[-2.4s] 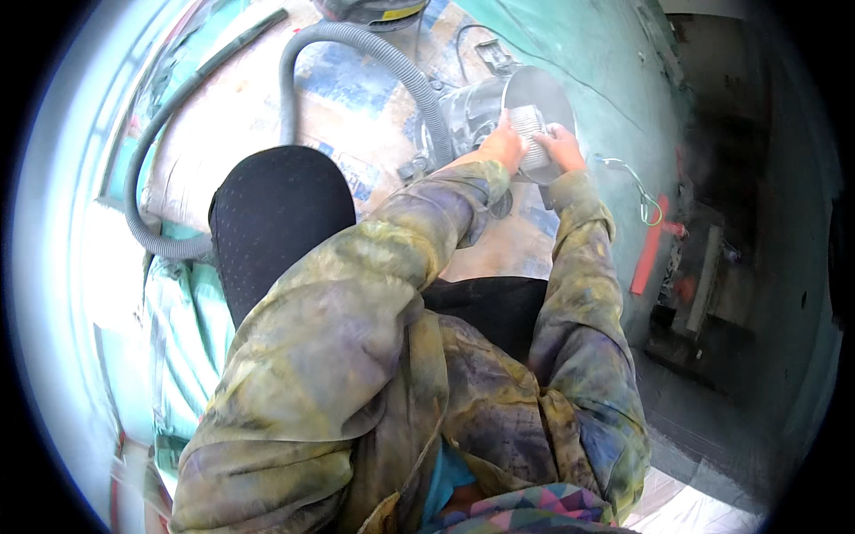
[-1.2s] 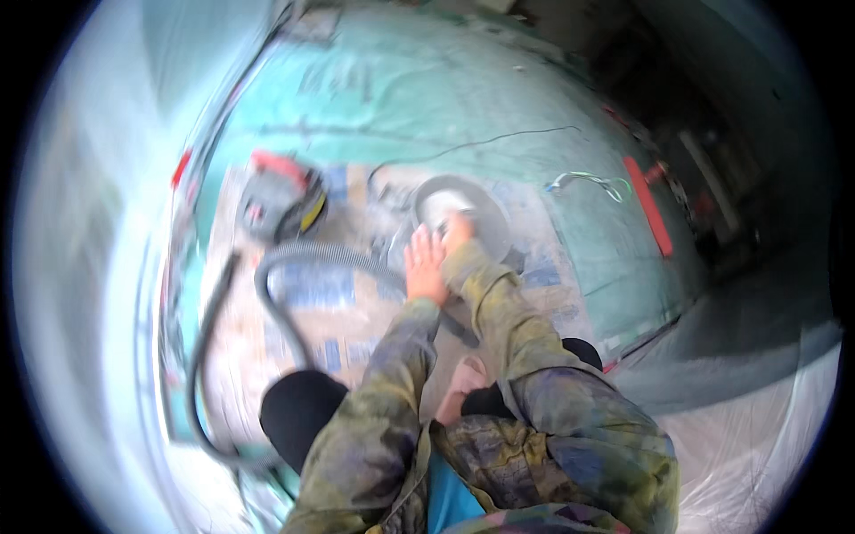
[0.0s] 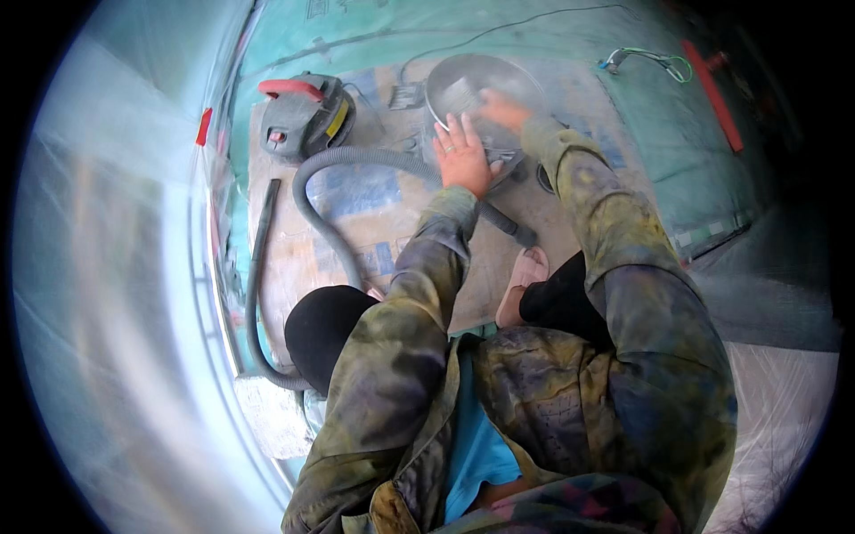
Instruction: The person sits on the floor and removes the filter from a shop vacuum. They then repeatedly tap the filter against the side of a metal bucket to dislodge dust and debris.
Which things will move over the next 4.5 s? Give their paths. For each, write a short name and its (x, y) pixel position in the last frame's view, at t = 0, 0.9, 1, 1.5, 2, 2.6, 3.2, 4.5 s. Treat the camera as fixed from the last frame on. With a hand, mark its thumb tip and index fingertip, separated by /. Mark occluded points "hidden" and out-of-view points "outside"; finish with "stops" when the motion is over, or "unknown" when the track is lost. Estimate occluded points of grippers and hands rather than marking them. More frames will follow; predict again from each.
white pleated cylindrical vacuum filter: (461, 100) (497, 86) (498, 100) (497, 97) (500, 104) (464, 118) (467, 147) (481, 132)
metal vacuum bucket: (481, 113) (481, 113) (481, 113) (481, 113) (481, 113) (470, 134) (472, 131) (487, 140)
left hand: (500, 162)/(464, 114) (643, 509)/(689, 475) (640, 511)/(688, 471) outside/(594, 448) (502, 167)/(438, 134) (427, 132)/(396, 131) (426, 131)/(402, 128) (433, 130)/(416, 123)
right hand: (474, 107)/(485, 90) (510, 105)/(511, 81) (510, 111)/(511, 88) (513, 115)/(514, 89) (505, 121)/(510, 105) (473, 127)/(476, 104) (488, 150)/(477, 137) (500, 92)/(501, 98)

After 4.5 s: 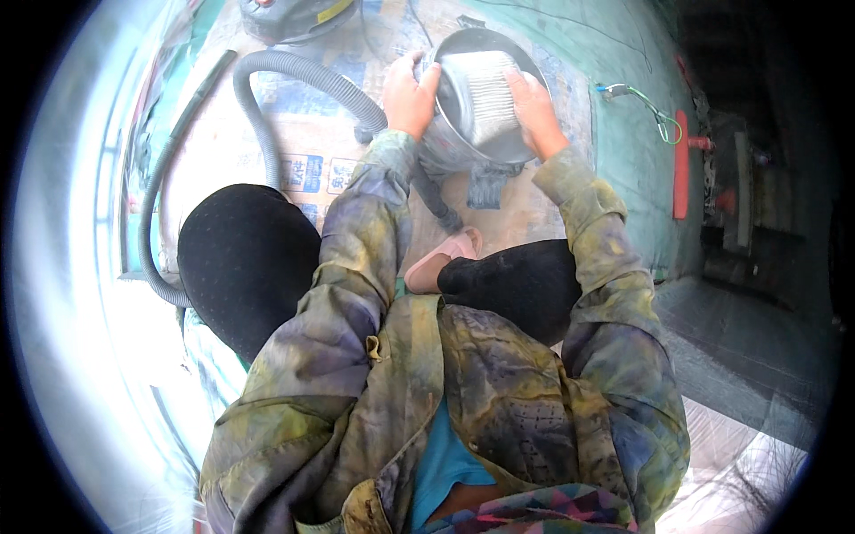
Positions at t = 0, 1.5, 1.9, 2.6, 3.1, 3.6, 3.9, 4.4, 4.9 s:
white pleated cylindrical vacuum filter: (480, 93) (468, 93) (479, 95) (497, 87) (489, 92) (469, 93) (458, 83) (489, 76) (468, 72)
metal vacuum bucket: (481, 104) (480, 106) (486, 102) (488, 104) (483, 104) (485, 107) (463, 103) (455, 91) (450, 92)
left hand: (437, 69)/(419, 53) (435, 71)/(420, 55) (435, 70)/(421, 53) (436, 70)/(421, 54) (422, 65)/(420, 55) (429, 58)/(431, 48) (416, 43)/(392, 33) (419, 37)/(409, 25) (421, 34)/(416, 24)
right hand: (524, 68)/(516, 73) (499, 78)/(491, 77) (520, 94)/(500, 83) (536, 72)/(522, 76) (526, 79)/(508, 82) (500, 81)/(486, 81) (482, 80)/(476, 73) (515, 68)/(504, 71) (509, 62)/(493, 61)

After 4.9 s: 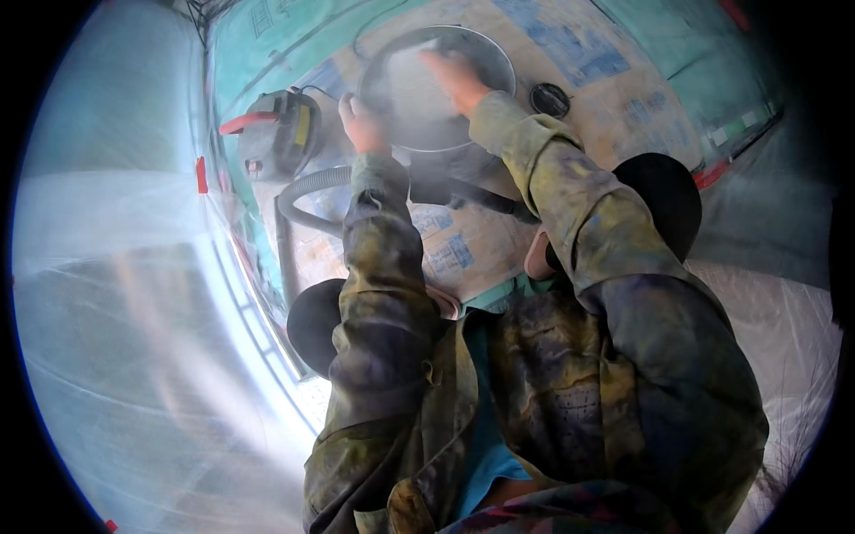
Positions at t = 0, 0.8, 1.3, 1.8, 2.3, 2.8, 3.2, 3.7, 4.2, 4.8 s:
white pleated cylindrical vacuum filter: (417, 81) (418, 79) (426, 65) (436, 56) (434, 28) (425, 41) (436, 72) (450, 84) (460, 88) (457, 95)
metal vacuum bucket: (438, 97) (442, 87) (447, 80) (443, 78) (445, 88) stops
left hand: (358, 93)/(352, 86) (371, 99)/(361, 98) (374, 103)/(369, 97) (375, 101)/(370, 96) (382, 72)/(357, 67) (416, 49)/(403, 38) (424, 65)/(417, 62) (433, 71)/(433, 68) (437, 71)/(446, 73) (431, 75)/(438, 73)
right hand: (428, 47)/(430, 51) (425, 68)/(419, 63) (421, 50)/(432, 51) (417, 58)/(424, 58) (440, 40)/(431, 27) (444, 26)/(438, 32) (438, 59)/(449, 55) (449, 55)/(449, 67) (449, 55)/(449, 69) (448, 66)/(456, 83)

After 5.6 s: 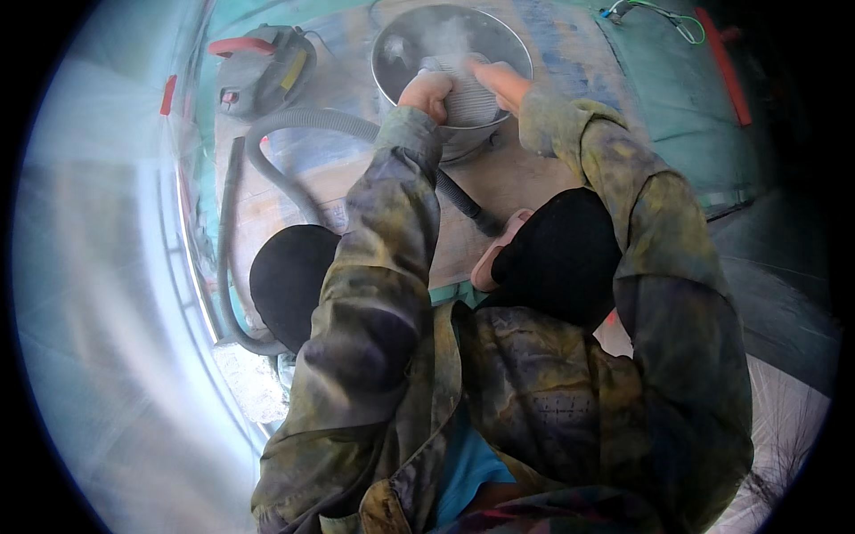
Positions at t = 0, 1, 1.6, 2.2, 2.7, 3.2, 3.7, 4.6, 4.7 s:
white pleated cylindrical vacuum filter: (462, 91) (466, 89) (466, 85) (465, 87) (471, 88) (475, 40) (460, 70) (505, 53) (509, 50)
metal vacuum bucket: (450, 81) (450, 81) (450, 81) (450, 81) (450, 81) (450, 81) (463, 82) (470, 90) (473, 87)
left hand: (455, 73)/(462, 71) (457, 62)/(459, 65) (446, 63)/(449, 61) (455, 64)/(459, 65) (464, 69)/(462, 65) (424, 38)/(402, 30) (404, 71)/(385, 49) (416, 55)/(391, 38) (424, 51)/(399, 33)
right hand: (465, 59)/(472, 71) (472, 61)/(477, 72) (468, 65)/(469, 71) (473, 55)/(466, 69) (471, 54)/(465, 67) (496, 77)/(484, 64) (495, 85)/(479, 81) (524, 48)/(522, 44) (529, 42)/(525, 40)

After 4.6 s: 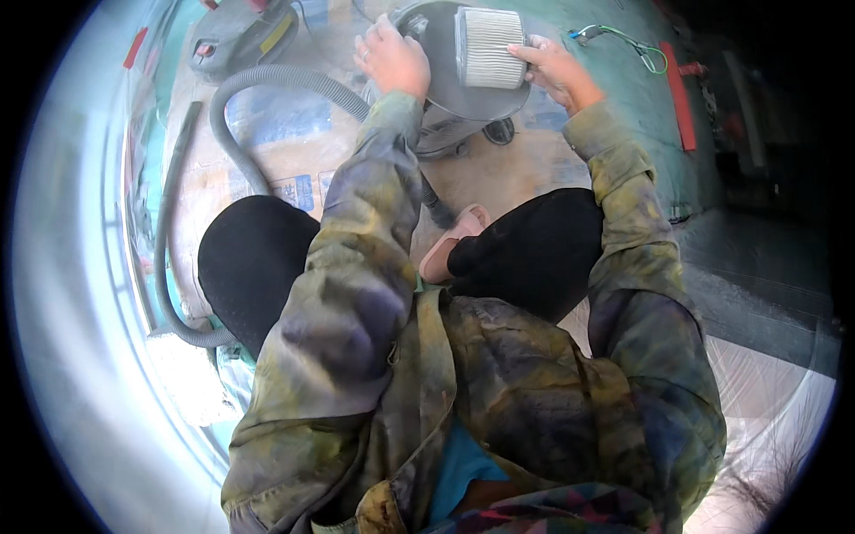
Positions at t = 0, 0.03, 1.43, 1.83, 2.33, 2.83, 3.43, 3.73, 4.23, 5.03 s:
white pleated cylindrical vacuum filter: (490, 49) (495, 47) (475, 61) (477, 55) (499, 49) (498, 46) (503, 44) (497, 46) (483, 53) (474, 48)
left hand: (406, 37)/(386, 16) (416, 34)/(396, 13) (455, 34)/(439, 41) (481, 44)/(453, 34) (484, 57)/(477, 51) (489, 57)/(477, 50) (452, 33)/(450, 37) (480, 44)/(478, 32) (474, 46)/(477, 33) (474, 59)/(470, 29)
right hand: (511, 47)/(506, 44) (516, 42)/(510, 41) (494, 54)/(487, 42) (500, 45)/(494, 36) (531, 37)/(518, 34) (529, 50)/(522, 34) (542, 32)/(531, 33) (529, 28)/(520, 28) (489, 53)/(488, 47) (480, 49)/(476, 53)

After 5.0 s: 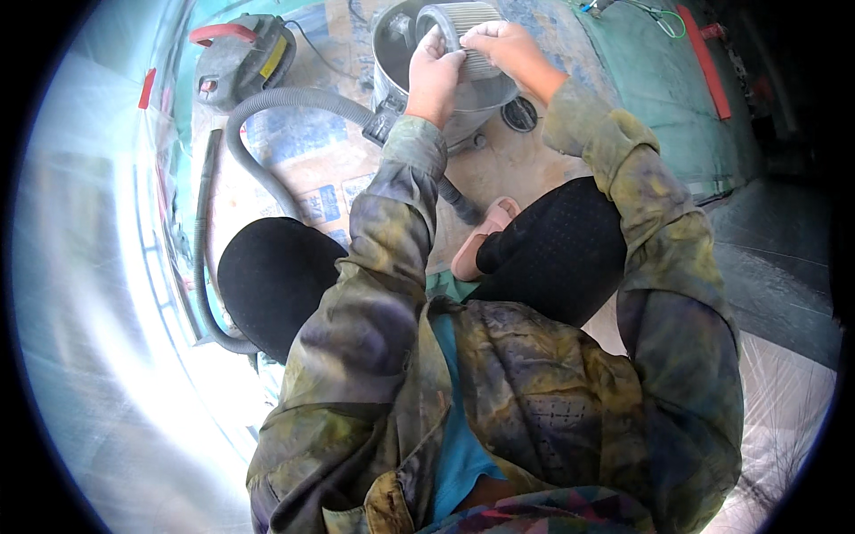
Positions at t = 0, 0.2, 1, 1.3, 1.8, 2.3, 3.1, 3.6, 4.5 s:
white pleated cylindrical vacuum filter: (462, 40) (470, 42) (476, 19) (483, 22) (476, 21) (490, 19) (493, 9) (493, 13) (480, 15)
left hand: (464, 52)/(455, 22) (453, 49)/(454, 18) (433, 18)/(435, 7) (442, 19)/(447, 11) (440, 26)/(448, 13) (449, 32)/(446, 17) (449, 43)/(443, 12) (470, 49)/(470, 19) (440, 39)/(433, 12)
right hand: (467, 41)/(466, 45) (503, 17)/(506, 19) (492, 6)/outside (497, 10)/(484, 3) (478, 26)/(478, 13) (505, 8)/(496, 3) (491, 12)/(492, 8) (497, 12)/(497, 4) (486, 10)/(483, 2)

